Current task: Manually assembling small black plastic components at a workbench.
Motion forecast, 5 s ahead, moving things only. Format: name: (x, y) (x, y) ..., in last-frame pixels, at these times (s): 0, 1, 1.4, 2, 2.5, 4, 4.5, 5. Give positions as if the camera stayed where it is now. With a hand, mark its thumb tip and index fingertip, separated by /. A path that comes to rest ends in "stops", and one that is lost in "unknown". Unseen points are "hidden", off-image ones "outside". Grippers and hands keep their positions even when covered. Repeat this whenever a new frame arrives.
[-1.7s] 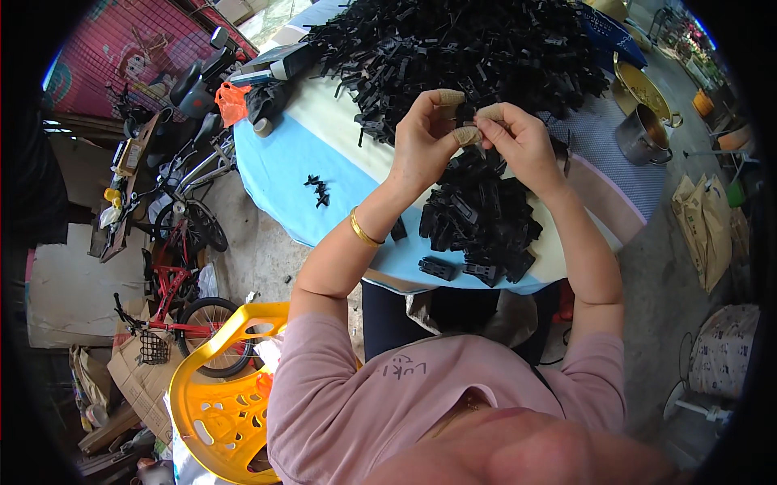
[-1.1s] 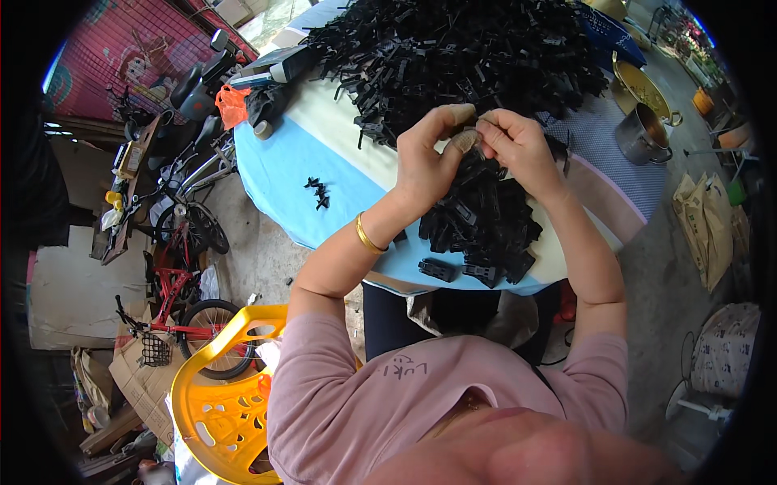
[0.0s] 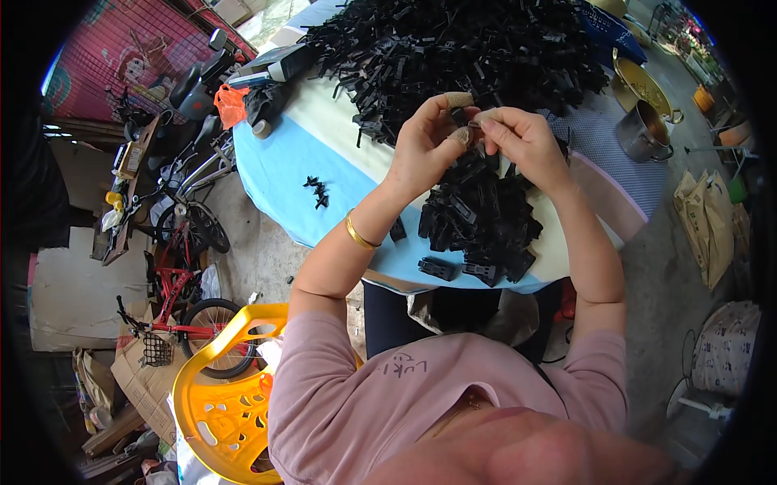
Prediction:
small metal pick tool: (476, 122) hidden hidden hidden hidden hidden hidden (513, 130)
black plastic clip: hidden (553, 141) (479, 114) (462, 116) (462, 121) (464, 122) (468, 127) hidden
left hand: (469, 132)/(467, 98) (493, 176)/(506, 147) (491, 158)/(470, 87) (470, 135)/(466, 99) (469, 132)/(463, 102) (466, 135)/(454, 116) (462, 135)/(461, 116) (492, 192)/(500, 164)
right hand: (486, 120)/(474, 125) (566, 147)/(566, 133) (486, 127)/(483, 118) (481, 122)/(469, 119) (480, 125)/(471, 127) (481, 131)/(475, 132) (480, 131)/(474, 140) (517, 137)/(520, 124)

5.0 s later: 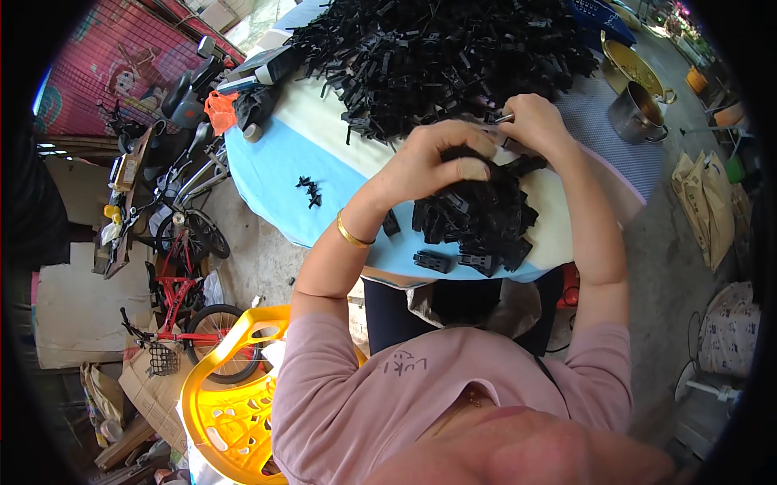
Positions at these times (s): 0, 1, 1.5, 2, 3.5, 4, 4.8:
small metal pick tool: (504, 119) (480, 112) (464, 107) hidden (538, 101) (538, 83) (469, 108)
black plastic clip: hidden (448, 111) (447, 114) (475, 136) (466, 149) hidden hidden
left hand: (484, 182)/(490, 153) (457, 125)/(450, 90) (462, 127)/(452, 96) (455, 171)/(464, 102) (481, 166)/(485, 140) (449, 107)/(455, 97) (451, 121)/(445, 93)
right hand: (508, 126)/(510, 112) (469, 116)/(460, 116) (470, 117)/(464, 120) (483, 122)/(476, 113) (531, 105)/(534, 101) (536, 89)/(535, 89) (479, 110)/(470, 111)

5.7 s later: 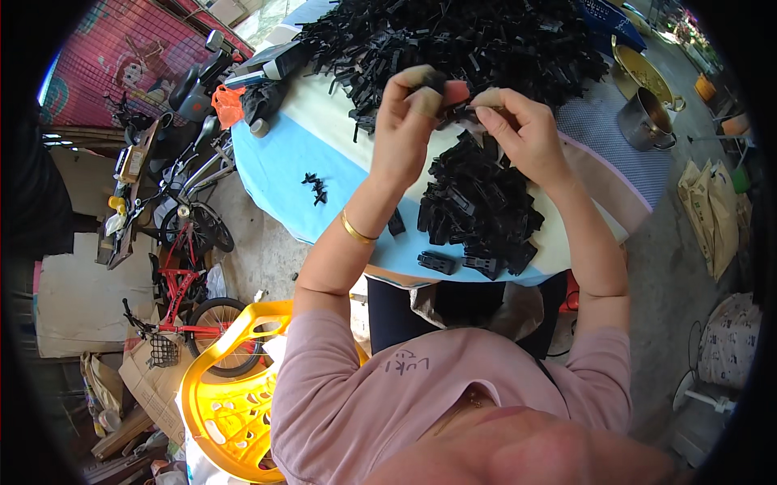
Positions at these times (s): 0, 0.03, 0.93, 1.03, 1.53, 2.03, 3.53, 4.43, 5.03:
small metal pick tool: (477, 108) (478, 108) (477, 111) (471, 117) (519, 100) (555, 90) (494, 101) hidden hidden
black plastic clip: (433, 82) (427, 87) (458, 109) (458, 109) (460, 124) (457, 118) hidden hidden hidden
left hand: (437, 98)/(440, 80) (425, 87)/(431, 71) (470, 128)/(464, 90) (468, 127)/(461, 90) (463, 127)/(459, 111) (455, 120)/(466, 98) (454, 114)/(464, 92) (459, 121)/(456, 100) (460, 125)/(456, 102)
right hand: (477, 116)/(479, 117) (479, 114)/(482, 113) (486, 114)/(480, 118) (482, 115)/(473, 117) (474, 121)/(468, 123) (537, 86)/(543, 84) (492, 114)/(489, 100) (474, 115)/(466, 124) (475, 118)/(465, 123)

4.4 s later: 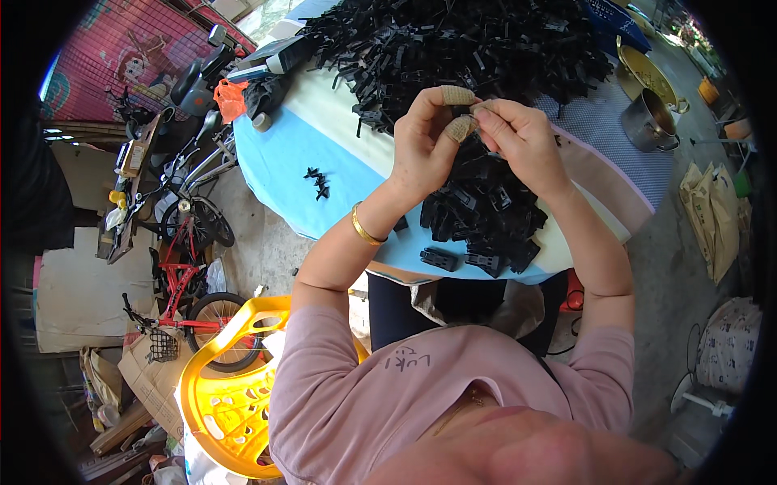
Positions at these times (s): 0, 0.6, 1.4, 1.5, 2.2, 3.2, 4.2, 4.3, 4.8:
small metal pick tool: hidden hidden (521, 108) (520, 109) hidden (577, 86) (525, 78) (510, 91) (513, 84)
black plastic clip: (463, 112) (462, 115) (491, 127) (490, 130) (472, 107) hidden hidden hidden hidden
left hand: (465, 118)/(462, 97) (466, 121)/(462, 98) (476, 143)/(486, 117) (477, 143)/(487, 122) (472, 124)/(469, 99) (493, 172)/(504, 155) (459, 103)/(437, 74) (459, 101)/(446, 72) (459, 111)/(444, 79)
right hand: (480, 112)/(472, 121) (481, 115)/(470, 120) (504, 120)/(495, 103) (504, 124)/(494, 106) (489, 115)/(486, 120) (576, 91)/(582, 88) (508, 84)/(509, 82) (498, 96)/(497, 89) (504, 95)/(497, 86)

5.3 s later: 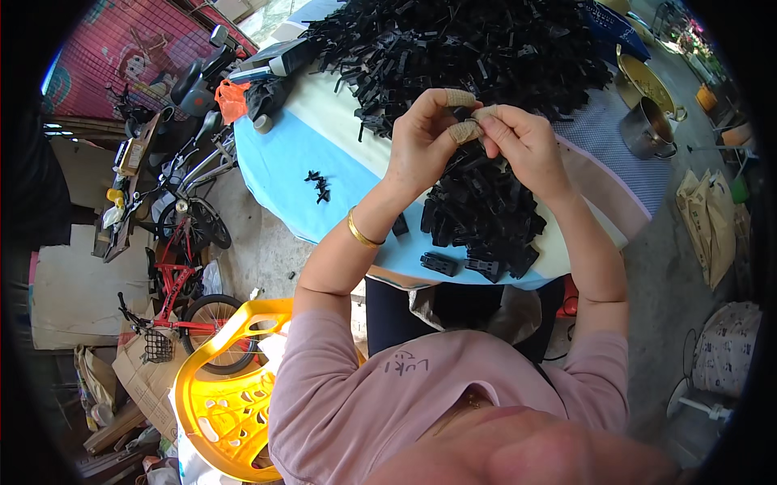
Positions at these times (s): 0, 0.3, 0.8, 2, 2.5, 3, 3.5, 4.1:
small metal pick tool: hidden hidden hidden hidden hidden hidden (503, 135) (494, 110)
black plastic clip: (463, 113) (462, 120) (491, 130) (475, 124) hidden hidden hidden hidden
black plastic clip: hidden hidden hidden hidden (459, 122) (431, 102) (420, 195) (420, 195)
left hand: (472, 128)/(466, 104) (478, 128)/(468, 101) (471, 160)/(476, 92) (473, 132)/(473, 109) (457, 135)/(466, 117) (450, 109)/(454, 89) (465, 124)/(461, 107) (444, 95)/(449, 87)
right hand: (484, 120)/(472, 125) (485, 118)/(476, 120) (501, 119)/(494, 107) (486, 119)/(485, 131) (493, 115)/(492, 117) (491, 118)/(491, 111) (480, 157)/(483, 142) (483, 118)/(484, 110)

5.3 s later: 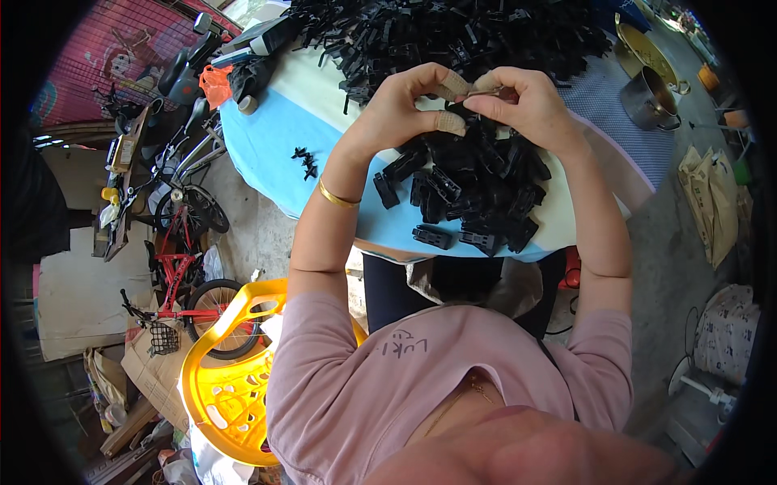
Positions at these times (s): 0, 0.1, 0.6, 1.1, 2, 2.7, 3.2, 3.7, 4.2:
small metal pick tool: (482, 92) (481, 89) (469, 82) hidden hidden (469, 85) (504, 78) (530, 74) hidden
black plastic clip: hidden hidden (463, 72) (465, 74) (433, 65) (454, 77) (454, 86) (472, 127) hidden
black plastic clip: hidden hidden hidden hidden hidden hidden hidden (527, 108) (476, 91)
left hand: (459, 127)/(463, 92) (469, 125)/(463, 92) (457, 88)/(451, 67) (454, 89)/(455, 62) (429, 63)/(432, 37) (467, 97)/(459, 65) (462, 98)/(456, 72) (487, 157)/(496, 114) (454, 78)/(469, 71)
right hand: (474, 108)/(475, 99) (473, 100)/(474, 93) (486, 83)/(480, 83) (480, 84)/(477, 87) (482, 88)/(483, 74) (481, 78)/(471, 84) (472, 90)/(462, 95) (519, 91)/(525, 78) (487, 97)/(491, 83)

